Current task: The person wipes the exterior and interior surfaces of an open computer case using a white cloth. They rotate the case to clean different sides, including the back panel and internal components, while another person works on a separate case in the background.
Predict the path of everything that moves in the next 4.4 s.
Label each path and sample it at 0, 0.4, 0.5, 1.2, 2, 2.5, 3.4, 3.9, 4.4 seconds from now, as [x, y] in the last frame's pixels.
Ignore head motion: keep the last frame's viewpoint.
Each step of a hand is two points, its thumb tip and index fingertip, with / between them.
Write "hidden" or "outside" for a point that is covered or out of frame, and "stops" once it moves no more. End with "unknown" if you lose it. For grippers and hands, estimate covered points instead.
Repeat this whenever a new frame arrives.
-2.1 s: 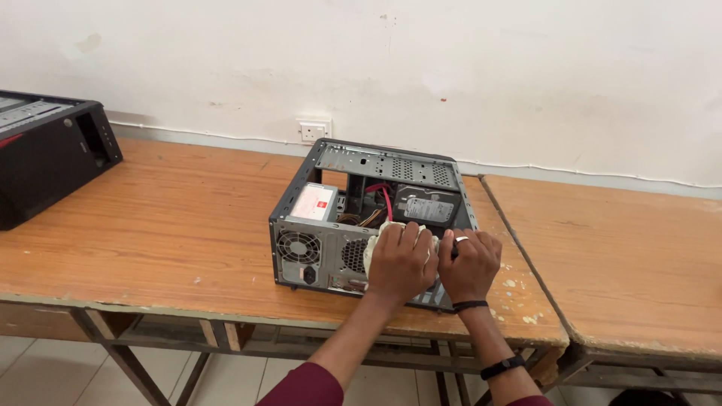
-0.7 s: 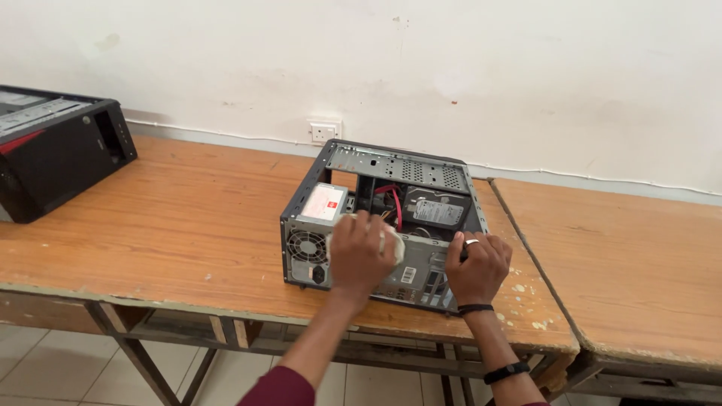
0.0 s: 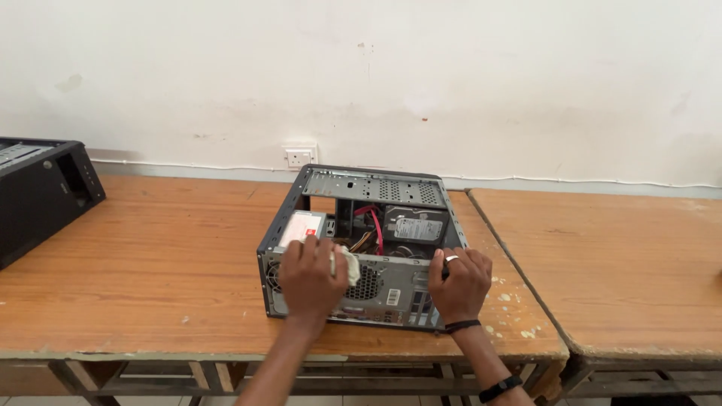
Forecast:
white cloth: [334, 266] [367, 272] [346, 268] [350, 269] [372, 276] [377, 279] [377, 278] [359, 266] [442, 272]
left hand: [339, 249]/[329, 250] [376, 256]/[365, 252] [354, 255]/[345, 255] [358, 257]/[349, 253] [380, 263]/[370, 258] [399, 261]/[386, 257] [401, 266]/[391, 258] [366, 229]/[361, 236] [374, 241]/[365, 236]
right hand: [438, 251]/[442, 259] [438, 250]/[442, 260] [438, 251]/[443, 259] [437, 252]/[442, 260] [438, 254]/[443, 261] [440, 253]/[445, 260] [438, 252]/[443, 262] [395, 273]/[406, 244] [444, 260]/[445, 244]

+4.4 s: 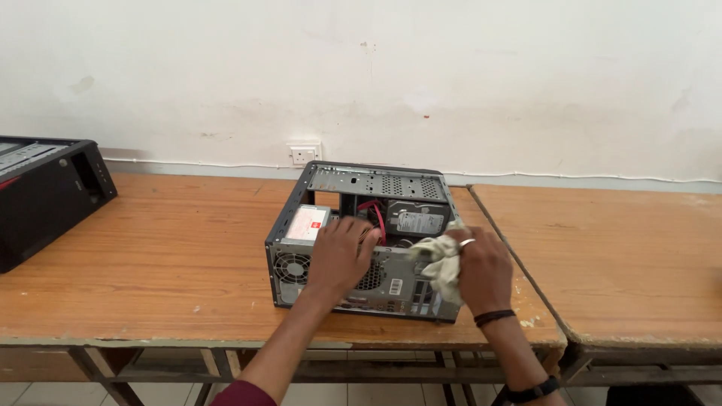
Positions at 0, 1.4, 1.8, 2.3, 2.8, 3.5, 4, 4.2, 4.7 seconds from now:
white cloth: [444, 263] [486, 269] [477, 256] [476, 288] [470, 308] [477, 269] [471, 291] [468, 265] [462, 259]
left hand: [378, 232]/[370, 229] [372, 234]/[359, 251] [370, 235]/[360, 252] [370, 233]/[361, 248] [371, 234]/[362, 249] [369, 231]/[362, 243] [367, 231]/[360, 248] [368, 236]/[360, 249] [372, 234]/[365, 240]
right hand: [446, 251]/[447, 236] [501, 271]/[487, 262] [492, 233]/[468, 234] [489, 262]/[469, 254] [478, 272]/[462, 271] [490, 250]/[470, 240] [483, 272]/[462, 264] [484, 254]/[466, 243] [398, 246]/[405, 244]

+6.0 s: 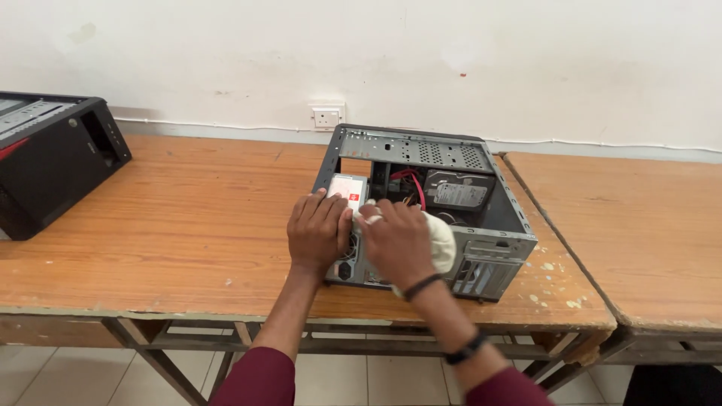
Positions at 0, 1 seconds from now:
left hand: [346, 205]/[341, 199] [342, 205]/[337, 179]
right hand: [360, 219]/[368, 218] [405, 209]/[410, 214]

